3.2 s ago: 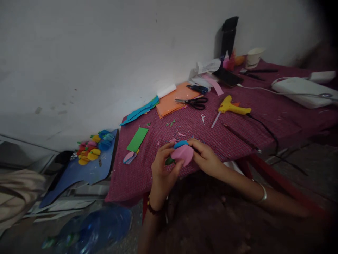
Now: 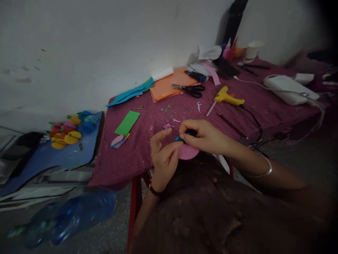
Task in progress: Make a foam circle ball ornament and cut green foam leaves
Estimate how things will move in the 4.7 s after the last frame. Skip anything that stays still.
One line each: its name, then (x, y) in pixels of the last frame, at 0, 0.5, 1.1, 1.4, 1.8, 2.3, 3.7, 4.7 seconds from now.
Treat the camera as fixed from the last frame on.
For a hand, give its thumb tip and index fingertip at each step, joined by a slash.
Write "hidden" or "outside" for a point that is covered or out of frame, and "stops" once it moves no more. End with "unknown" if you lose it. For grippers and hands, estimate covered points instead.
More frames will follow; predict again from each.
pink, blue and orange foam ornament with green leaf: (187, 147) (184, 145) (177, 140) (179, 138) (179, 143) (182, 149) (188, 150) (194, 166)
left hand: (177, 146)/(183, 144) (175, 144)/(178, 143) (171, 141)/(164, 132) (176, 144)/(170, 134) (169, 138)/(171, 145) (172, 138)/(171, 148) (178, 141)/(174, 149) (168, 138)/(183, 148)
right hand: (182, 136)/(185, 140) (185, 123)/(179, 132) (180, 134)/(183, 136) (182, 129)/(184, 132) (181, 134)/(182, 137) (185, 141)/(183, 142) (200, 157)/(196, 151) (204, 156)/(204, 159)

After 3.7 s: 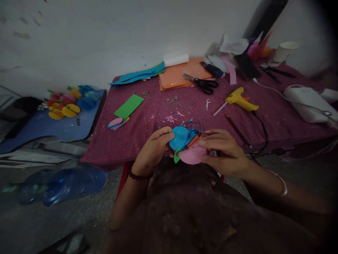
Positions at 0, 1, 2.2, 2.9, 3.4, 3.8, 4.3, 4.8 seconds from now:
pink, blue and orange foam ornament with green leaf: (187, 146) (191, 163) (192, 132) (198, 136) (200, 143) (200, 143) (205, 144) (204, 141)
left hand: (179, 134)/(173, 142) (170, 129)/(182, 143) (187, 141)/(177, 137) (194, 150)/(189, 146) (181, 158)/(180, 142) unknown
right hand: (198, 155)/(197, 149) (203, 156)/(203, 158) (208, 143)/(204, 145) (217, 145)/(214, 148) (223, 149)/(221, 152) (215, 140)/(216, 142) (213, 135)/(217, 138) (212, 134)/(215, 137)

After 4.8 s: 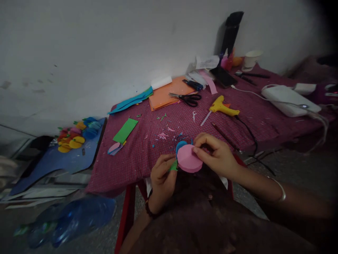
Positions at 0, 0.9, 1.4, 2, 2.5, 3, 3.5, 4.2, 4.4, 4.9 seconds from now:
pink, blue and orange foam ornament with green leaf: (189, 157) (191, 160) (193, 164) (194, 164) (191, 161) (188, 165) (189, 167) (191, 166) (191, 164) (181, 160)
left hand: (175, 168)/(181, 161) (178, 172)/(187, 166) (180, 171)/(189, 168) (181, 173)/(189, 166) (180, 170)/(184, 166) (179, 167)/(177, 168) (180, 168)/(180, 168) (183, 168)/(179, 171) (184, 168)/(180, 167) (179, 163)/(174, 167)
right hand: (194, 148)/(196, 151) (194, 151)/(197, 154) (194, 153)/(198, 155) (194, 153)/(199, 154) (193, 151)/(196, 150) (192, 155)/(196, 157) (192, 162)/(197, 165) (187, 158)/(189, 160) (186, 158)/(191, 161) (187, 153)/(181, 156)

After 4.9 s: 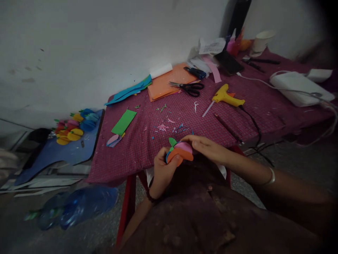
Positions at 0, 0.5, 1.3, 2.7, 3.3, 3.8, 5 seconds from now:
pink, blue and orange foam ornament with green leaf: (181, 152) (180, 148) (150, 106) (149, 109) (153, 116) (151, 119) (150, 109)
left hand: (178, 155)/(173, 158) (171, 153)/(174, 151) (149, 107)/(146, 110) (152, 112)/(154, 117) (148, 110)/(145, 119) (148, 111)/(148, 116) (150, 114)/(147, 113)
right hand: (188, 145)/(181, 147) (184, 147)/(184, 146) (149, 107)/(152, 106) (152, 111)/(159, 116) (153, 109)/(160, 115) (150, 112)/(159, 117) (154, 108)/(158, 106)

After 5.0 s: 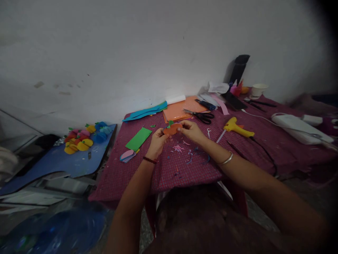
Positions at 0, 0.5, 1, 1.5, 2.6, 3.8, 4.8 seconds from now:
left hand: (171, 134)/(167, 132) (170, 133)/(168, 126) (173, 134)/(167, 130) (169, 131)/(166, 128) (170, 132)/(169, 134) (169, 130)/(170, 132) (175, 139)/(173, 136)
right hand: (176, 129)/(178, 128) (178, 127)/(176, 122) (177, 129)/(176, 125) (177, 131)/(176, 119) (172, 142)/(174, 139) (176, 140)/(178, 139) (177, 137)/(179, 138)

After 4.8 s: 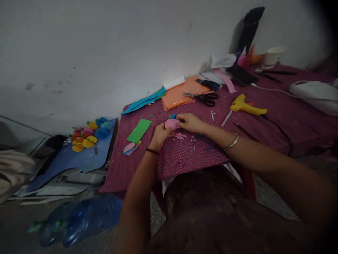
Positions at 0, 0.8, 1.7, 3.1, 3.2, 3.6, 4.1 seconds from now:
left hand: (175, 127)/(173, 124) (179, 134)/(174, 114) (167, 120)/(169, 119) (168, 120)/(165, 121) (168, 121)/(167, 121) (177, 127)/(176, 132) (179, 128)/(176, 132)
right hand: (177, 125)/(180, 125) (178, 123)/(177, 123) (178, 122)/(174, 123) (181, 123)/(174, 116) (181, 122)/(174, 117) (180, 121)/(176, 120) (174, 123)/(180, 123)

